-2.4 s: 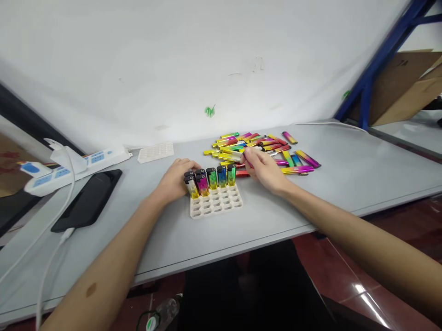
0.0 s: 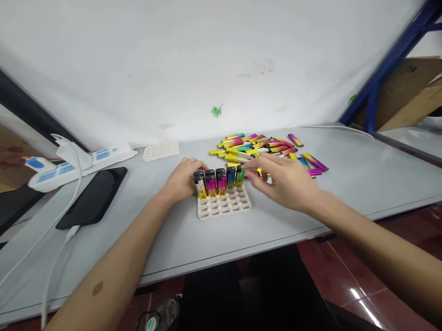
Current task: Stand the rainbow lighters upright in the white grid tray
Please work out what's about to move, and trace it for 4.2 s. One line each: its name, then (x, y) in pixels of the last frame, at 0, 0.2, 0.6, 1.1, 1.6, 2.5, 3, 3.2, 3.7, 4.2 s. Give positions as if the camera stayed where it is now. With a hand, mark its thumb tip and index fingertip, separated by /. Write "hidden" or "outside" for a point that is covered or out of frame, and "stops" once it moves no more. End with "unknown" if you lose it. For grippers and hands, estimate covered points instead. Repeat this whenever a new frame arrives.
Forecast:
magenta and gold lighter: (312, 172) (312, 172) (305, 168) (269, 148) (266, 166) (265, 167) (255, 178) (248, 182) (232, 182) (232, 181)
right hand: (249, 173)/(244, 173) (296, 171)/(293, 165) (309, 172)/(308, 167) (264, 136)/(264, 145) (259, 149)/(266, 177) (261, 149)/(264, 177) (248, 170)/(257, 178) (245, 179)/(248, 174) (231, 185)/(234, 178) (253, 175)/(251, 168)

